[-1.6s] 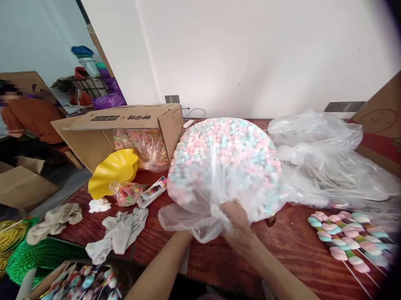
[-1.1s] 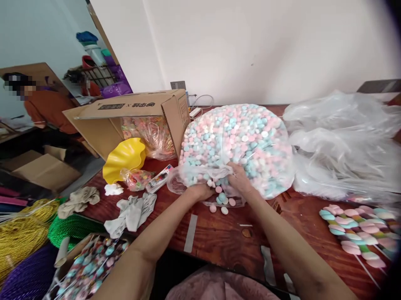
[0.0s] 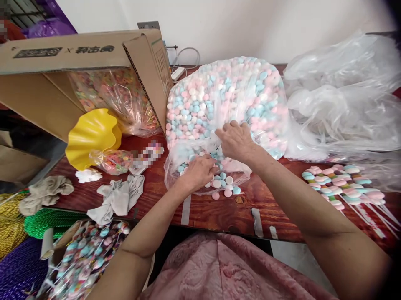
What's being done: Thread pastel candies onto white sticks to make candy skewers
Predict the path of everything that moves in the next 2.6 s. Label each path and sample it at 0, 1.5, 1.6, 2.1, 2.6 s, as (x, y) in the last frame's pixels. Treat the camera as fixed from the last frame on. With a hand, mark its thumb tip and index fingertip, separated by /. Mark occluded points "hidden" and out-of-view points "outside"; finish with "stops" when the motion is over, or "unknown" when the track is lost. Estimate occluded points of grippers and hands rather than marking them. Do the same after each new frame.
large clear bag of pastel candies: (224, 118) (227, 126) (226, 129) (222, 130) (230, 122)
left hand: (217, 167)/(215, 170) (223, 199)/(229, 197) (222, 194)/(227, 189) (228, 177)/(225, 174) (262, 205)/(257, 193)
right hand: (225, 142)/(219, 138) (234, 201)/(221, 191) (235, 196)/(222, 185) (320, 116)/(382, 69) unknown

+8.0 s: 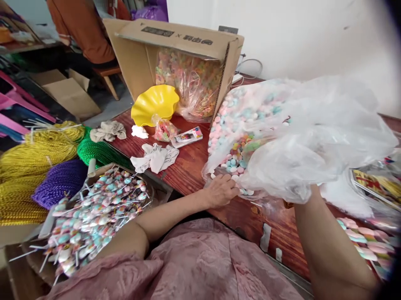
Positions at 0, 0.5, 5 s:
large clear bag of pastel candies: (244, 125) (240, 128) (274, 141)
left hand: (233, 192)/(234, 192) (240, 205)/(240, 204) (237, 147)/(242, 131)

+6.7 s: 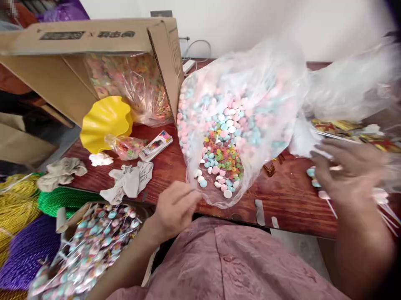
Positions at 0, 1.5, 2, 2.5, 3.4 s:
large clear bag of pastel candies: (238, 121) (237, 122) (248, 114) (238, 119) (238, 119)
yellow scalloped plastic bowl: (106, 122) (106, 122) (106, 122) (98, 121) (105, 107)
left hand: (190, 195)/(196, 192) (212, 128)/(214, 134) (210, 140)/(214, 141) (128, 121)/(132, 118) (197, 135)/(198, 137)

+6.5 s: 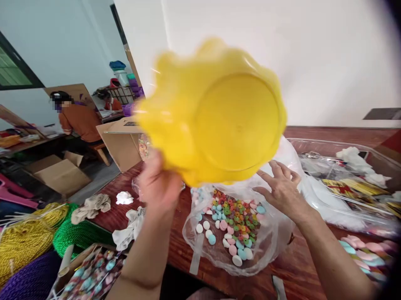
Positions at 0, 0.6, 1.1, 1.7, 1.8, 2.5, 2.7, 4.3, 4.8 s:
yellow scalloped plastic bowl: (213, 112) (238, 149) stops
left hand: (167, 154)/(176, 130) (218, 152)/(221, 152) (240, 185)/(242, 166) (233, 201)/(237, 196) (230, 206)/(232, 203) (224, 242)/(225, 234) (225, 242)/(225, 234) (225, 247)/(228, 238) (177, 197)/(172, 184)
right hand: (256, 182)/(253, 170) (283, 231)/(272, 211) (278, 222)/(274, 204) (281, 219)/(273, 202) (295, 229)/(286, 212) unknown

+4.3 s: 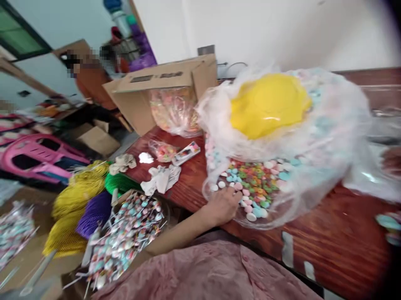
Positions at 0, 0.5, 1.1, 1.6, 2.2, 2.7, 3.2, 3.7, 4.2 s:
stack of printed candy wrappers: (186, 153) (190, 150) (198, 159) (192, 161) (196, 158) (197, 160) (199, 160) (193, 157) (200, 160)
left hand: (236, 204)/(241, 197) (191, 159)/(186, 147) (200, 165)/(200, 157) (199, 162)/(194, 158) (201, 164)/(195, 150) (201, 166)/(194, 147) (203, 165)/(193, 146) (201, 164)/(191, 145) (198, 165)/(193, 146)

